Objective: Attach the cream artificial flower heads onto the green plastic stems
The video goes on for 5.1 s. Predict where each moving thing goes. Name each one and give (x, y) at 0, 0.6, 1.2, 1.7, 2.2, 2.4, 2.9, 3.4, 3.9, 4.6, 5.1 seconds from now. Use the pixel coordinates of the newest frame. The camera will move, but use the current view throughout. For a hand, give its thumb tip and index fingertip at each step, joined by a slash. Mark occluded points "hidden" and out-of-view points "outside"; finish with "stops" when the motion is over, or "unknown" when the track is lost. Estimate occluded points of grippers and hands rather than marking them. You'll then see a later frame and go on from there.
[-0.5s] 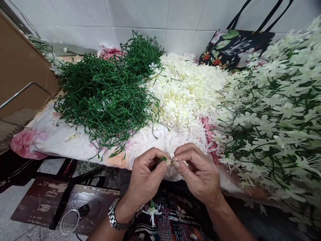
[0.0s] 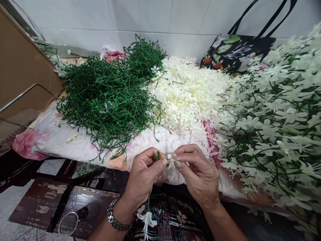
green plastic stem with a cream flower: (150, 189) (149, 188) (150, 192) (150, 193) (152, 194) (156, 192) (159, 191) (160, 187) (161, 185) (155, 187) (160, 181)
cream flower head: (171, 161) (170, 162) (169, 167) (166, 165) (174, 166) (176, 170) (174, 171) (173, 167) (171, 165) (171, 163) (170, 160)
thin white plastic stamen: (176, 161) (175, 162) (174, 167) (171, 167) (179, 166) (181, 170) hidden hidden hidden (177, 164) (172, 161)
left hand: (172, 160)/(163, 164) (170, 157)/(165, 159) (174, 164)/(167, 164) (168, 163)/(163, 167) (161, 162)/(172, 167) (164, 166)/(178, 170) (164, 169)/(174, 175) (164, 166)/(171, 177) (164, 164)/(168, 175) (164, 161)/(167, 172) (162, 162)/(167, 171)
right hand: (175, 160)/(173, 161) (176, 160)/(173, 162) (176, 166)/(171, 167) (169, 176)/(169, 154) (176, 164)/(175, 167) (179, 167)/(177, 171) (179, 168)/(173, 172) (176, 165)/(174, 172) (173, 164)/(172, 169) (178, 165)/(174, 166) (173, 159)/(171, 164)

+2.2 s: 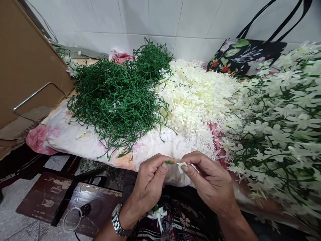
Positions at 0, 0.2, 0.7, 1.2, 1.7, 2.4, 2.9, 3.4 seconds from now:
green plastic stem with a cream flower: (160, 193) (163, 191) (166, 191) (166, 187) (167, 184) (162, 186) (166, 181) (167, 181)
cream flower head: (181, 167) (183, 170) (182, 171) (180, 168) (177, 165) (178, 164) (176, 161) (174, 160)
thin white plastic stamen: (187, 167) (189, 170) hidden hidden hidden (184, 164) (179, 161) (178, 160)
left hand: (168, 162)/(178, 168) (171, 166)/(184, 170) (171, 169)/(180, 176) (170, 166)/(178, 177) (170, 164)/(175, 176) (171, 161)/(174, 173) stops
right hand: (184, 165)/(182, 168) (187, 167)/(185, 171) (187, 169)/(180, 172) (183, 166)/(181, 173) (179, 164)/(178, 170) (185, 165)/(181, 166) (180, 159)/(178, 164) (179, 159)/(176, 164)

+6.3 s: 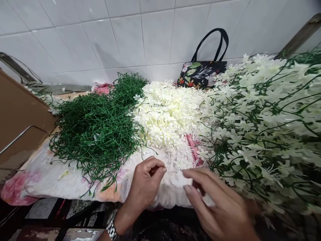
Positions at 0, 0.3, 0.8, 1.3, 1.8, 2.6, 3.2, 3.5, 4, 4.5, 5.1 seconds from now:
cream flower head: hidden hidden hidden hidden hidden (146, 171) (147, 191) (150, 192) (157, 195) (162, 192) (162, 189)
left hand: (164, 169)/(165, 175) (171, 176)/(172, 188) (159, 134)/(158, 131) (148, 165)/(156, 160) (136, 172)/(146, 168) (142, 169)/(146, 169) (147, 189)/(145, 187) (150, 190)/(152, 191) (156, 195)/(157, 199) (140, 189)/(147, 189) (130, 168)/(137, 168)
right hand: (191, 193)/(185, 179) (173, 176)/(167, 177) (174, 181)/(168, 183) (174, 181)/(168, 182) (179, 180)/(172, 179) (178, 182)/(175, 185) (155, 188)/(151, 196) (155, 189)/(152, 198) (157, 201)/(151, 193) (164, 192)/(165, 199) (165, 188)/(165, 194)

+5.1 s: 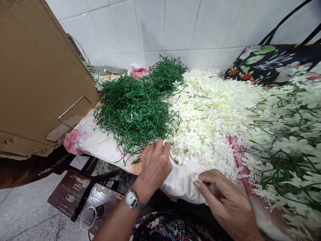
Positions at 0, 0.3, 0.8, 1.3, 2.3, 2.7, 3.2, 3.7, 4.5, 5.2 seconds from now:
cream flower head: (197, 180) (197, 179) (197, 180) (197, 186) (190, 181) (190, 178) (190, 179) (187, 176) (192, 180) (188, 177)
green plastic stem: hidden (163, 146) (141, 164) (176, 180) (185, 182) (186, 181) (187, 181) (184, 179) (188, 180) (185, 177)
left hand: (160, 151)/(166, 153) (159, 150)/(166, 156) (147, 162)/(144, 164) (176, 177)/(176, 181) (179, 181)/(190, 189) (179, 180)/(187, 191) (181, 182)/(183, 196) (181, 178)/(183, 193) (183, 180)/(192, 187) (181, 177)/(188, 188)
right hand: (200, 180)/(200, 186) (202, 181)/(201, 186) (199, 182)/(199, 185) (197, 187)/(199, 194) (194, 182)/(191, 187) (191, 179)/(192, 184) (192, 181)/(193, 186) (188, 177)/(188, 182) (199, 181)/(195, 187) (194, 176)/(190, 181)

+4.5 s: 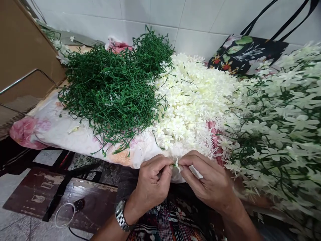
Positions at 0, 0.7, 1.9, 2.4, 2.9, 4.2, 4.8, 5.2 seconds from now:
cream flower head: (177, 164) (173, 162) (152, 185) (142, 164) (166, 165) (167, 166) (169, 167) (170, 168)
green plastic stem: (173, 165) (170, 162) hidden (155, 154) (168, 157) (176, 159) stops
left hand: (168, 165)/(176, 171) (166, 162)/(173, 172) (170, 179)/(174, 179) (157, 153)/(160, 156) (167, 161)/(173, 152) (178, 158)/(180, 161) (175, 158)/(181, 159) (173, 161)/(183, 162)
right hand: (184, 164)/(180, 170) (179, 160)/(175, 165) (175, 182)/(162, 183) (176, 148)/(171, 152) (183, 154)/(178, 158) (191, 157)/(185, 162) (193, 157)/(189, 163) (191, 157)/(188, 164)

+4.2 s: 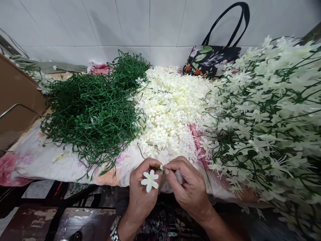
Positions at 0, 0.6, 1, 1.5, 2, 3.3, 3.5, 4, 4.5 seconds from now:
cream flower head: (150, 181) (152, 181) (153, 182) (151, 178) (149, 182) (144, 176) (145, 175) (146, 176) (142, 182)
green plastic stem: (159, 171) (159, 171) (160, 173) (151, 168) (156, 175) (152, 170) (151, 169) (152, 171) (151, 174)
cream flower head: hidden hidden hidden hidden (169, 186) (165, 172) (164, 171) (164, 174) (164, 176)
thin white plastic stamen: hidden hidden hidden hidden hidden (184, 167) (181, 171) (168, 173) (168, 175)
left hand: (160, 169)/(162, 173) (158, 170)/(163, 171) (157, 173)/(165, 173) (152, 170)/(159, 164) (166, 178)/(165, 180) (159, 170)/(159, 174) (161, 170)/(159, 175) (163, 170)/(160, 178) (161, 172)/(161, 176)
right hand: (171, 167)/(166, 173) (174, 166)/(171, 173) (173, 166)/(171, 175) (184, 162)/(182, 165) (180, 188)/(173, 185) (186, 164)/(183, 161) (183, 168)/(178, 167) (171, 170)/(168, 174) (173, 175)/(169, 178)

